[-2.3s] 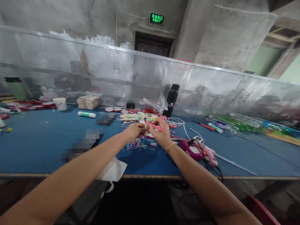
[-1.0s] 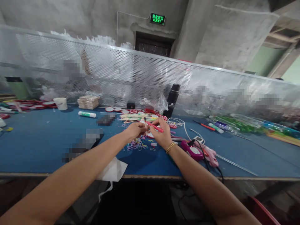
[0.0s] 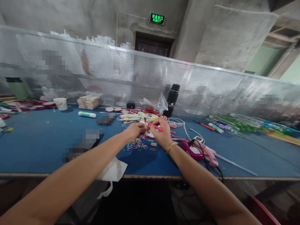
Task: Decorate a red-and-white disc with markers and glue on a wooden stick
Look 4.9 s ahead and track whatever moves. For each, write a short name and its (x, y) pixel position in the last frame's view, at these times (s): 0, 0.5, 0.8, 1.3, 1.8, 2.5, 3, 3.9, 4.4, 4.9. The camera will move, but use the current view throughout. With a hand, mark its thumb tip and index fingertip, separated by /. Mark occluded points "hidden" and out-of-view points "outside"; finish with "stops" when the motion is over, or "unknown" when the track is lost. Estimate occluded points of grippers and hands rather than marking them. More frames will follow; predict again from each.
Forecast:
pink-red marker: (156, 128) (155, 128) (155, 127) (156, 127) (156, 127) (156, 127) (160, 121) (163, 120) stops
right hand: (153, 126)/(153, 127) (152, 127)/(153, 127) (152, 127)/(153, 127) (153, 126)/(153, 127) (152, 126)/(153, 127) (153, 126)/(153, 127) (156, 121)/(155, 119) unknown

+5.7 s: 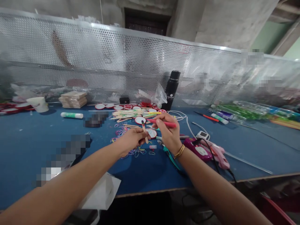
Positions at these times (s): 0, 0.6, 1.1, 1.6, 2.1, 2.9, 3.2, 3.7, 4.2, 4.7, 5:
pink-red marker: (163, 123) (158, 127) stops
right hand: (158, 120)/(155, 123) (153, 124)/(155, 128) stops

